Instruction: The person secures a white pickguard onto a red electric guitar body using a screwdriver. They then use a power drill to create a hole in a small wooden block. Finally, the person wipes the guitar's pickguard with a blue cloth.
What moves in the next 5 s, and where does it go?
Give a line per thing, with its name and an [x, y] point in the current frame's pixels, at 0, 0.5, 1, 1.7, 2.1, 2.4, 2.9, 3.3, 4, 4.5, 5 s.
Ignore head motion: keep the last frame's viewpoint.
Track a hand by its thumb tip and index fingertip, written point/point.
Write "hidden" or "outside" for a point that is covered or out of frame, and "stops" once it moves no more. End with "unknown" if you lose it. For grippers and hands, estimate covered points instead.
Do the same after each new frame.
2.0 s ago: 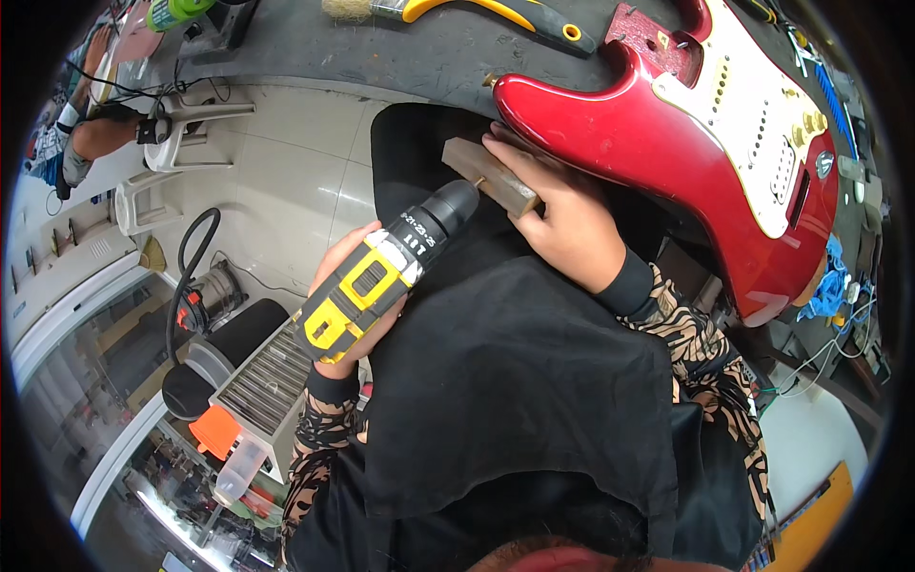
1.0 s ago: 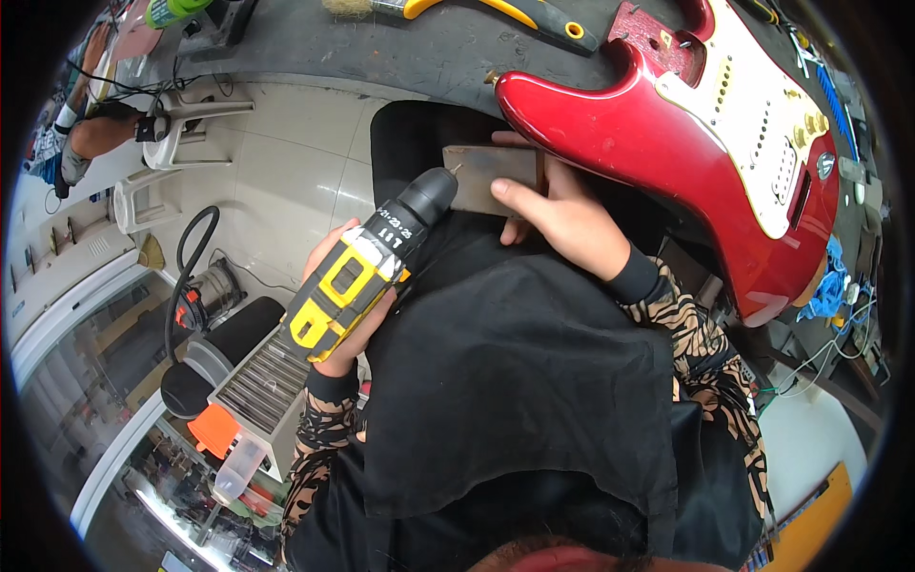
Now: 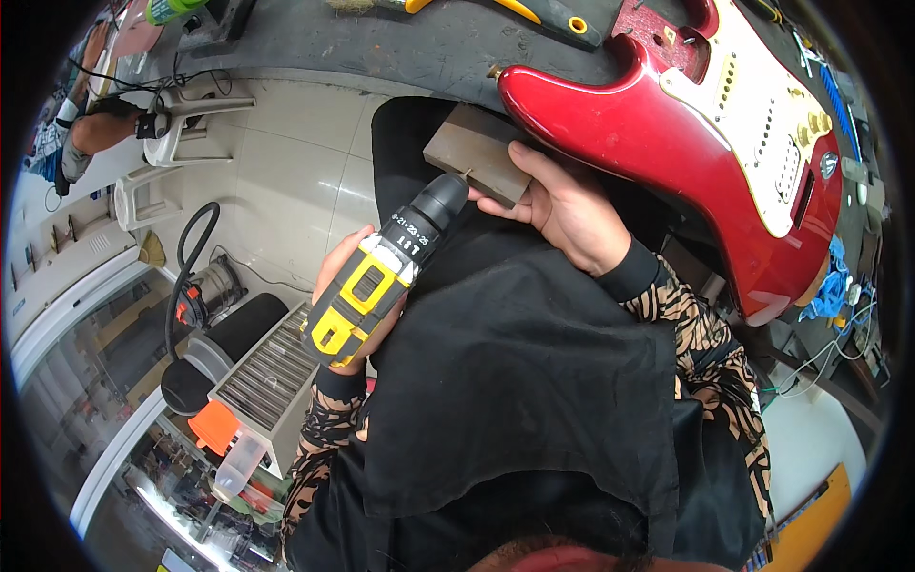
yellow and black cordless drill: [376, 276] [372, 275] [369, 273] [363, 268] [355, 265] [356, 267] [352, 265] [347, 264] [345, 258] [343, 255] [347, 251]
left hand: [405, 290]/[361, 231] [402, 283]/[358, 233] [398, 286]/[351, 231] [388, 285]/[344, 229] [382, 284]/[342, 228] [384, 287]/[343, 228] [385, 286]/[346, 226] [382, 286]/[346, 226] [372, 283]/[353, 227] [372, 281]/[366, 247] [375, 280]/[372, 255]

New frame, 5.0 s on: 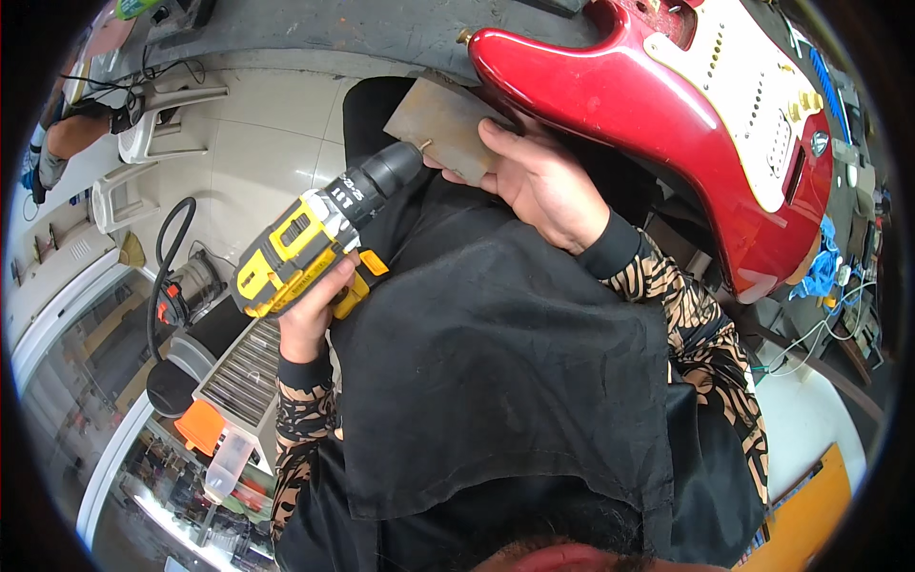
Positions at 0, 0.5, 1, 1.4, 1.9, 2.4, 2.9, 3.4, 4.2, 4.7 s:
yellow and black cordless drill: [315, 236] [321, 240] [325, 245] [322, 241] [330, 243] [325, 238] [334, 241] [352, 248] [350, 251] [294, 240]
brown rectangular sanding block: [445, 130] [445, 129] [442, 128] [444, 127] [447, 126] [450, 131] [451, 128] [451, 128] [450, 130] [474, 154]
left hand: [344, 265]/[341, 239] [345, 268]/[344, 246] [354, 269]/[322, 219] [356, 267]/[322, 219] [358, 266]/[322, 217] [357, 263]/[315, 213] [363, 260]/[323, 208] [377, 256]/[337, 202] [375, 258]/[337, 206] [318, 276]/[320, 239]
right hand: [489, 120]/[457, 103] [492, 114]/[456, 99] [485, 122]/[465, 92] [480, 129]/[465, 95] [469, 146]/[470, 93] [462, 155]/[461, 106] [458, 162]/[456, 109] [456, 172]/[460, 106] [470, 169]/[461, 110] [517, 151]/[489, 112]

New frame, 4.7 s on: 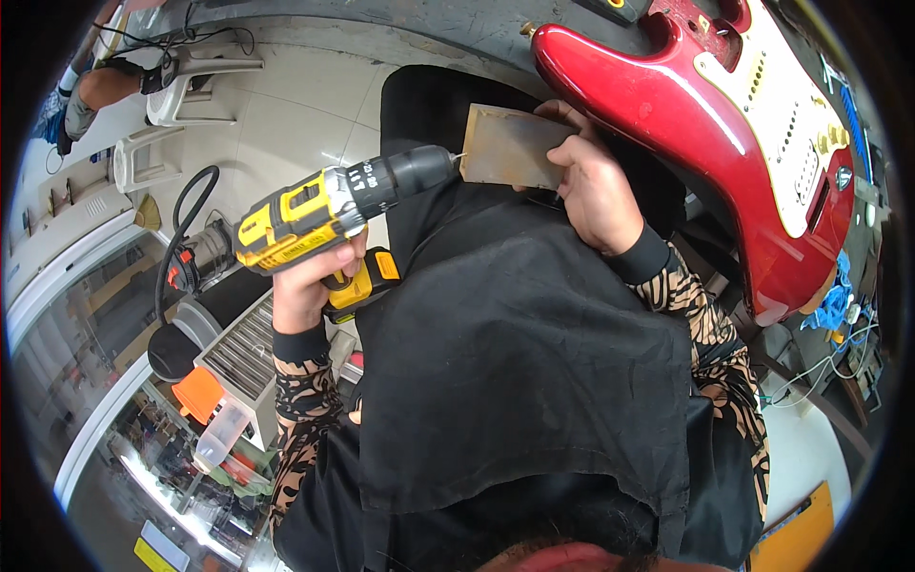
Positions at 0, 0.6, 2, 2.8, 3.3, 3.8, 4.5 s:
brown rectangular sanding block: [516, 147] [496, 163] [502, 155] [493, 162] [491, 156] stops
left hand: [347, 251]/[352, 214] [328, 244]/[346, 191] [342, 246]/[362, 197] [341, 246]/[361, 196] [346, 247]/[360, 192] [354, 250]/[358, 180] [351, 246]/[359, 189]
right hand: [559, 149]/[533, 109] [507, 167]/[504, 118] [530, 126]/[506, 104] [521, 132]/[485, 135] [518, 130]/[480, 145] stops

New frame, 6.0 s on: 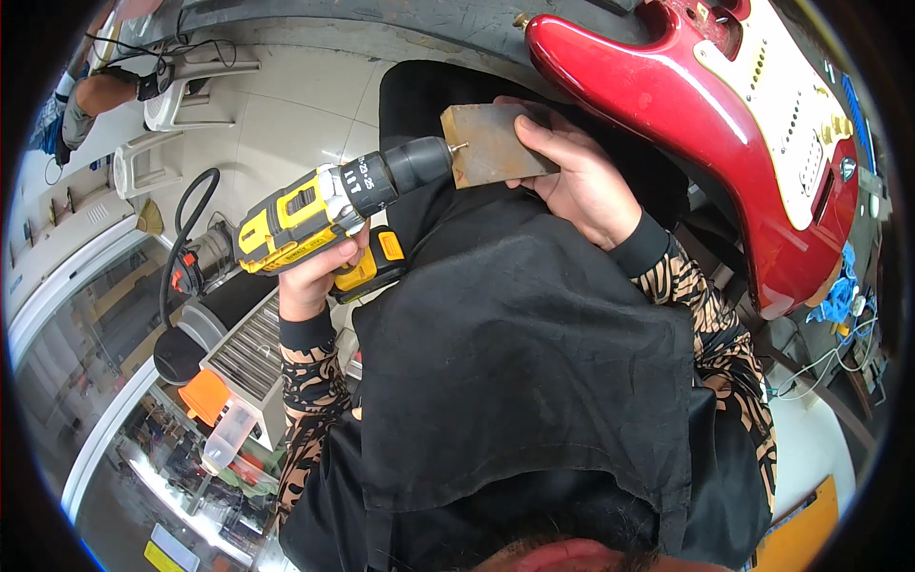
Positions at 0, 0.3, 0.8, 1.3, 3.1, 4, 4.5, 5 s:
yellow and black cordless drill: [326, 210] [328, 209] [343, 208] [332, 202] [167, 127] [168, 201] [152, 194] [152, 200]
brown rectangular sanding block: [499, 143] [501, 139] [496, 128] [497, 131] outside stops
left hand: [349, 246]/[351, 195] [352, 244]/[351, 196] [365, 236]/[360, 209] [355, 232]/[355, 201] [164, 158]/[194, 107] [174, 217]/[180, 185] [162, 212]/[167, 176] [162, 217]/[165, 183]
right hand: [528, 117]/[499, 104] [528, 118]/[512, 94] [523, 135]/[519, 81] [527, 139]/[520, 83] unknown

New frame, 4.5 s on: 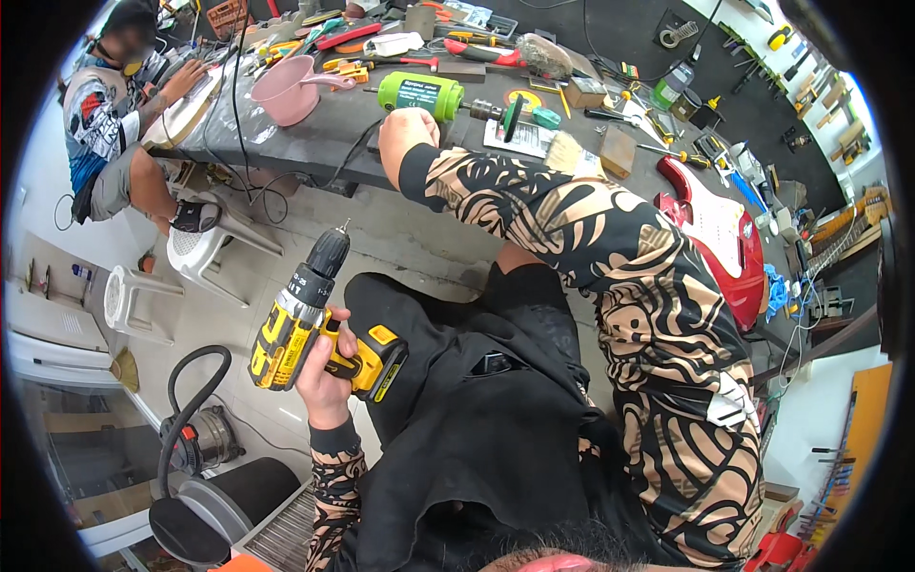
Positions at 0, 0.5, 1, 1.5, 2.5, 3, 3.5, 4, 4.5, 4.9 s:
yellow and black cordless drill: [303, 317] [303, 324] [344, 297] [364, 287] [378, 290] [351, 290] [331, 301] [337, 298] [364, 288] [367, 287]
green polishing compound bar: [546, 119] [545, 117] [545, 116] [518, 168] [518, 156] [441, 181] [411, 167] [491, 173] [511, 158] [509, 158]
left hand: [322, 340]/[326, 307] [322, 346]/[322, 313] [377, 322]/[337, 273] [398, 308]/[346, 247] [414, 307]/[365, 250] [385, 308]/[353, 266] [364, 318]/[356, 289] [371, 314]/[360, 284] [395, 307]/[349, 253] [399, 306]/[353, 252]
right hand: [422, 156]/[422, 157] [416, 87]/[435, 79] [548, 122]/[558, 110] [513, 175]/[512, 179] [509, 164]/[507, 170] [440, 197]/[449, 176] [412, 182]/[420, 161] [484, 184]/[480, 183] [508, 163]/[501, 172] [506, 163]/[499, 170]

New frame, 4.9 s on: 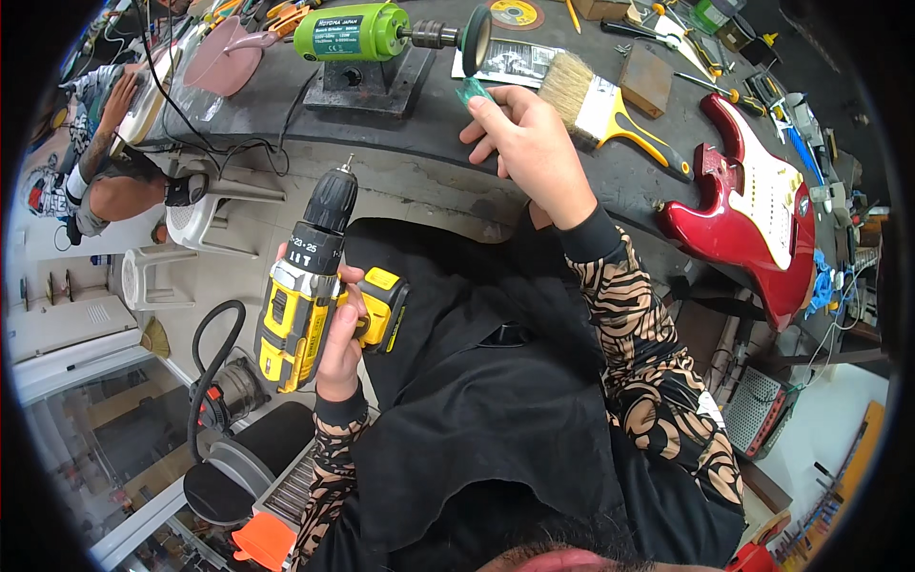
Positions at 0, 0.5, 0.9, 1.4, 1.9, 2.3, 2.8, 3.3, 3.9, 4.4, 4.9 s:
yellow and black cordless drill: [309, 287] [312, 285] [317, 284] [364, 258] [397, 191] [381, 171] [376, 166] [376, 162] [370, 158] stops
green polishing compound bar: [475, 96] [477, 94] [485, 90] [559, 14] [543, 5] [543, 5] hidden hidden hidden hidden hidden
left hand: [346, 306]/[292, 246] [349, 305]/[293, 242] [356, 303]/[299, 241] [401, 278]/[341, 214] [424, 210]/[391, 157] [409, 199]/[411, 179] [400, 194]/[404, 174] [398, 192]/[404, 167] [388, 189]/[400, 165] stops
right hand: [477, 101]/[477, 106] [479, 100]/[479, 105] [485, 98]/[484, 103] [557, 20]/[576, 15] [449, 158]/[443, 185] [427, 141]/[424, 172] [423, 136]/[422, 169] [421, 134]/[422, 171] [413, 141]/[416, 167] [411, 140]/[415, 165] unknown

